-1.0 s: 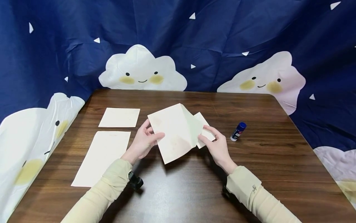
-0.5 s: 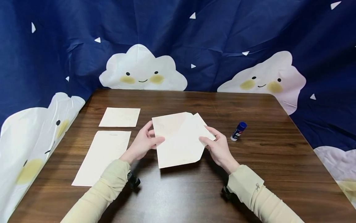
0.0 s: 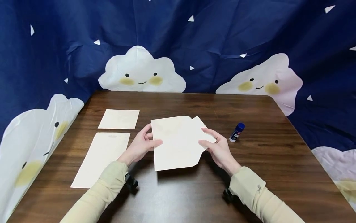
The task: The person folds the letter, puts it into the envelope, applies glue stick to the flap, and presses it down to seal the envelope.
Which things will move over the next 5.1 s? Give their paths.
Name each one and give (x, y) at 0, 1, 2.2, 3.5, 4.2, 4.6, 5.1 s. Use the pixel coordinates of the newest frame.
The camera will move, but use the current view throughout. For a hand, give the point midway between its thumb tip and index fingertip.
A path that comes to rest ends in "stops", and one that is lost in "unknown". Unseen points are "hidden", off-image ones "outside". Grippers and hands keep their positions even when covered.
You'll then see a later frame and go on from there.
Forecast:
pale pink envelope: (174, 142) (170, 139) (174, 139) (175, 137) (174, 135) (172, 137) (170, 136)
folded white letter: (203, 131) hidden (198, 132) (198, 131) (196, 129) stops
left hand: (166, 133) (161, 130) (167, 129) (168, 126) (170, 125) (170, 135) (168, 133)

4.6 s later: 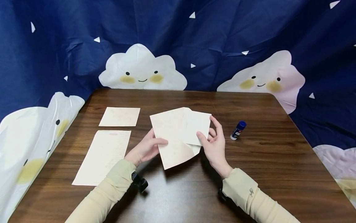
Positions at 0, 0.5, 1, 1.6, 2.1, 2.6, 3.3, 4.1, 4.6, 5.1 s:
pale pink envelope: (174, 136) (172, 135) (173, 137) (171, 136) (171, 137) (170, 136) (170, 142) stops
folded white letter: (196, 129) (196, 129) (197, 128) (192, 133) (190, 134) (189, 135) (190, 139) stops
left hand: (171, 134) (169, 132) (170, 133) (168, 135) (168, 135) (168, 136) (171, 142) (169, 144) stops
right hand: (208, 125) (206, 128) (206, 126) (202, 130) (201, 131) (200, 131) (195, 134) (191, 138) stops

